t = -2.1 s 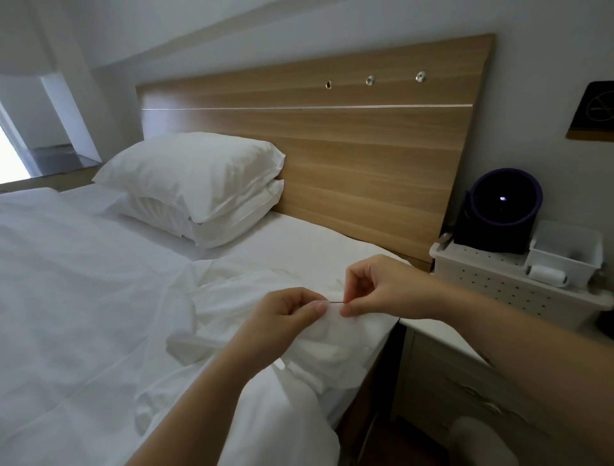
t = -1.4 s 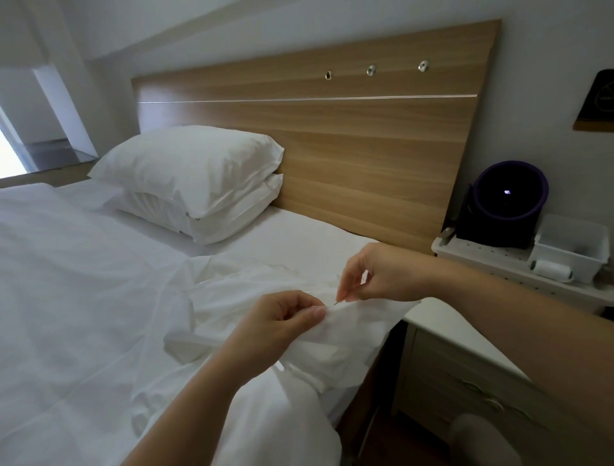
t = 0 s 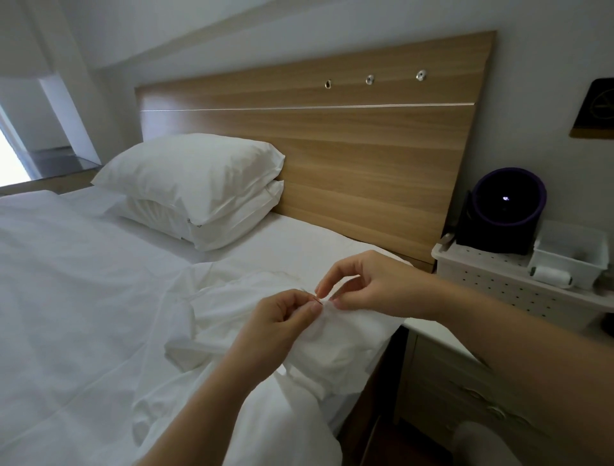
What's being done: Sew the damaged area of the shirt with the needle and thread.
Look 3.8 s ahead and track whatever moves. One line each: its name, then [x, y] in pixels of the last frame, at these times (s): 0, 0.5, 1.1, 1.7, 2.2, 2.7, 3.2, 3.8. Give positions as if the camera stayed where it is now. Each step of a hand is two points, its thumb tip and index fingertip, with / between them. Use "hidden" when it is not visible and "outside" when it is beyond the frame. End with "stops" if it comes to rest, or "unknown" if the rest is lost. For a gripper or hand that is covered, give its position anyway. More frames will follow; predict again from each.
white shirt: [315, 352] [321, 347] [328, 338] [328, 351] [324, 352] [313, 352] stops
sewing needle with white thread: [324, 301] [322, 277] [369, 261] [376, 254] [367, 266] [352, 284] [338, 311] [337, 310]
left hand: [320, 303]/[327, 311] [334, 295]/[338, 303] [324, 288]/[330, 297] [321, 296]/[327, 303] [325, 294]/[332, 299] [321, 301]/[325, 311] [323, 307]/[332, 307] [315, 303]/[329, 308]
right hand: [331, 299]/[316, 297] [322, 294]/[319, 284] [377, 259]/[384, 264] [381, 253]/[386, 259] [369, 276]/[373, 277] [354, 294]/[361, 293] [336, 308]/[340, 315] [335, 310]/[338, 316]

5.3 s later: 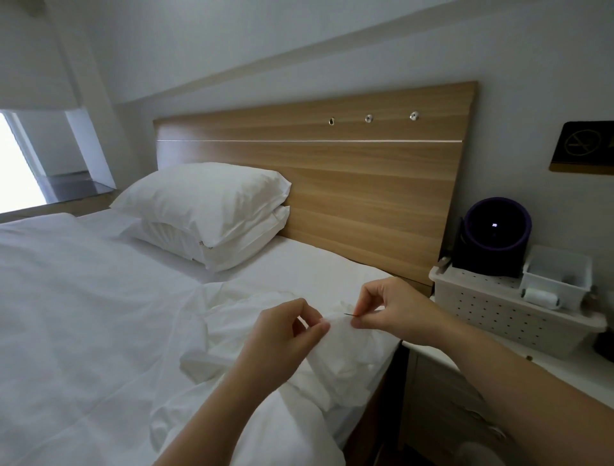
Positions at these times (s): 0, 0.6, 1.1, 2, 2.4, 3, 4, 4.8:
sewing needle with white thread: [349, 314] [352, 313] [331, 315] [335, 304] [345, 310] [331, 316] [324, 311] [336, 299]
left hand: [326, 322]/[319, 331] [318, 318]/[316, 313] [319, 320]/[317, 315] [329, 309]/[332, 318] [324, 308]/[330, 320] [320, 305]/[327, 318] [317, 305]/[320, 319] [327, 309]/[329, 324]
right hand: [348, 321]/[354, 317] [350, 322]/[358, 317] [334, 317]/[339, 316] [335, 312]/[343, 308] [344, 311]/[348, 316] [330, 318]/[332, 322] [318, 306]/[324, 302] [328, 291]/[331, 314]

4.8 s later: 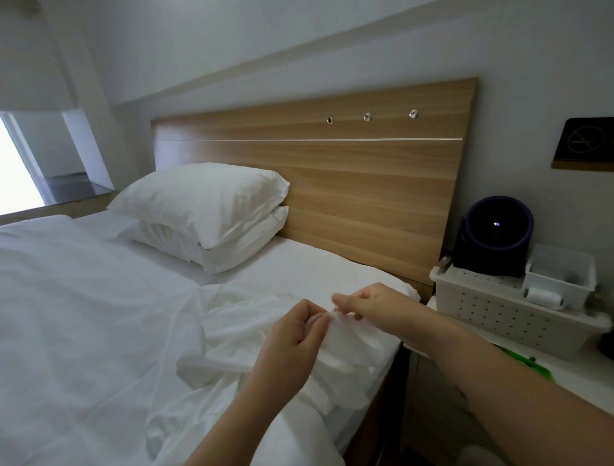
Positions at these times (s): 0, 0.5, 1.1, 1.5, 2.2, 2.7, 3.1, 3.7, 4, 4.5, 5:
white shirt: [326, 367] [321, 363] [316, 364] [313, 368] [310, 365] [303, 360] [311, 363] stops
sewing needle with white thread: [336, 302] [381, 233] [437, 208] [411, 241] [358, 230] [318, 305] [342, 312] [323, 309] [330, 319] stops
left hand: [327, 312]/[329, 328] [320, 312]/[319, 328] [309, 309]/[312, 325] [300, 307]/[304, 322] [311, 310]/[313, 324] [301, 308]/[302, 322] [312, 317]/[308, 334] [319, 321]/[317, 337] [318, 322]/[320, 336] stops
right hand: [328, 294]/[331, 317] [387, 227]/[378, 242] [442, 212]/[427, 223] [421, 240]/[427, 252] [358, 229]/[366, 246] [327, 317]/[324, 313] [350, 320]/[352, 317] [339, 313]/[330, 313] [338, 314]/[333, 320] [339, 315]/[334, 321] [332, 314]/[332, 319]

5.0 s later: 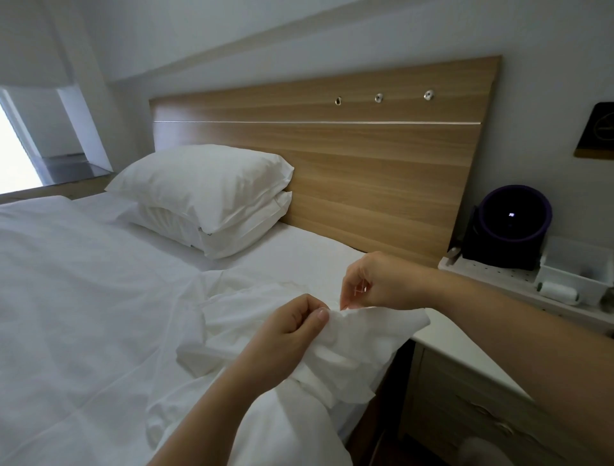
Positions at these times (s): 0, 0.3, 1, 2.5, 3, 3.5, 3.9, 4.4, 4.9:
white shirt: [322, 359] [322, 359] [320, 353] [305, 360] [306, 360] [311, 353] stops
sewing needle with white thread: [342, 309] [342, 311] [329, 298] [479, 140] [415, 168] [335, 293] [347, 274] [328, 306] [331, 305]
left hand: [326, 309]/[329, 326] [325, 310]/[331, 325] [319, 297]/[327, 310] [272, 327]/[277, 331] [295, 294]/[304, 304] [308, 297]/[309, 312] [315, 297]/[324, 310] stops
right hand: [341, 306]/[340, 311] [341, 307]/[339, 311] [332, 299]/[322, 290] [519, 141]/[523, 152] [415, 156]/[417, 180] [342, 299]/[346, 297] [352, 283]/[356, 284] [331, 310]/[336, 313] [331, 309]/[336, 312]

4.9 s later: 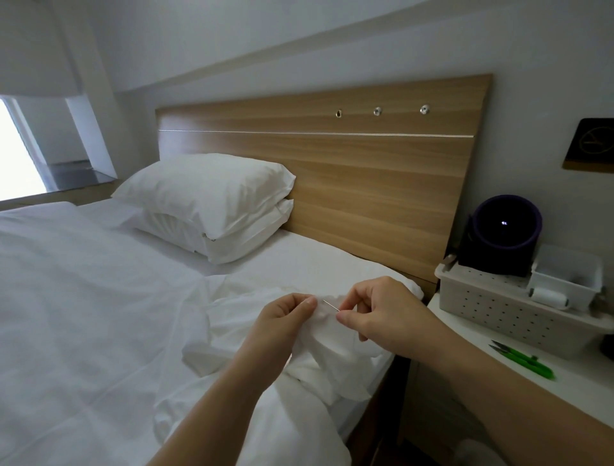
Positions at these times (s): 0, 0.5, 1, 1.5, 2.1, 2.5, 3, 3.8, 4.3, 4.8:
sewing needle with white thread: [331, 306] [323, 307] [319, 310] [342, 279] [372, 266] [412, 215] [422, 225] [366, 235] [341, 287] [356, 271]
left hand: [315, 299]/[326, 308] [307, 297]/[316, 309] [310, 295]/[323, 299] [327, 298]/[340, 303] [320, 296]/[330, 306] [313, 296]/[325, 305] [305, 295]/[317, 305] [309, 294]/[319, 309] [301, 295]/[309, 310] [328, 305]/[334, 309]
right hand: [331, 309]/[336, 312] [322, 306]/[323, 295] [318, 314]/[316, 309] [327, 288]/[326, 302] [374, 263]/[382, 278] [415, 213]/[405, 222] [436, 218]/[445, 228] [363, 240]/[368, 252] [346, 295]/[348, 292] [362, 279]/[353, 285]

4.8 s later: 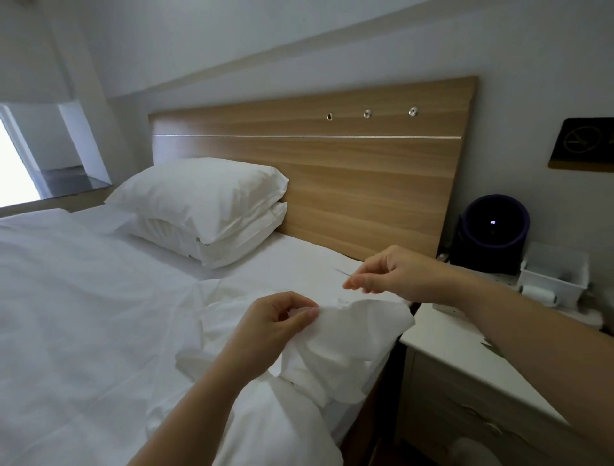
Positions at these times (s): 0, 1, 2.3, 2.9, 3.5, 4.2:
white shirt: [311, 354] [309, 354] [309, 354] [311, 355] [312, 357] [308, 366]
sewing needle with white thread: [343, 273] [329, 308] [320, 309] [316, 303] [378, 166] [401, 187]
left hand: [316, 307]/[322, 312] [312, 309]/[318, 316] [310, 310]/[318, 316] [313, 306]/[321, 314] [308, 309]/[319, 317] [294, 314]/[303, 320]
right hand: [350, 281]/[341, 287] [336, 297]/[331, 308] [321, 306]/[313, 306] [315, 308]/[315, 305] [367, 169]/[361, 185] [411, 181]/[426, 189]

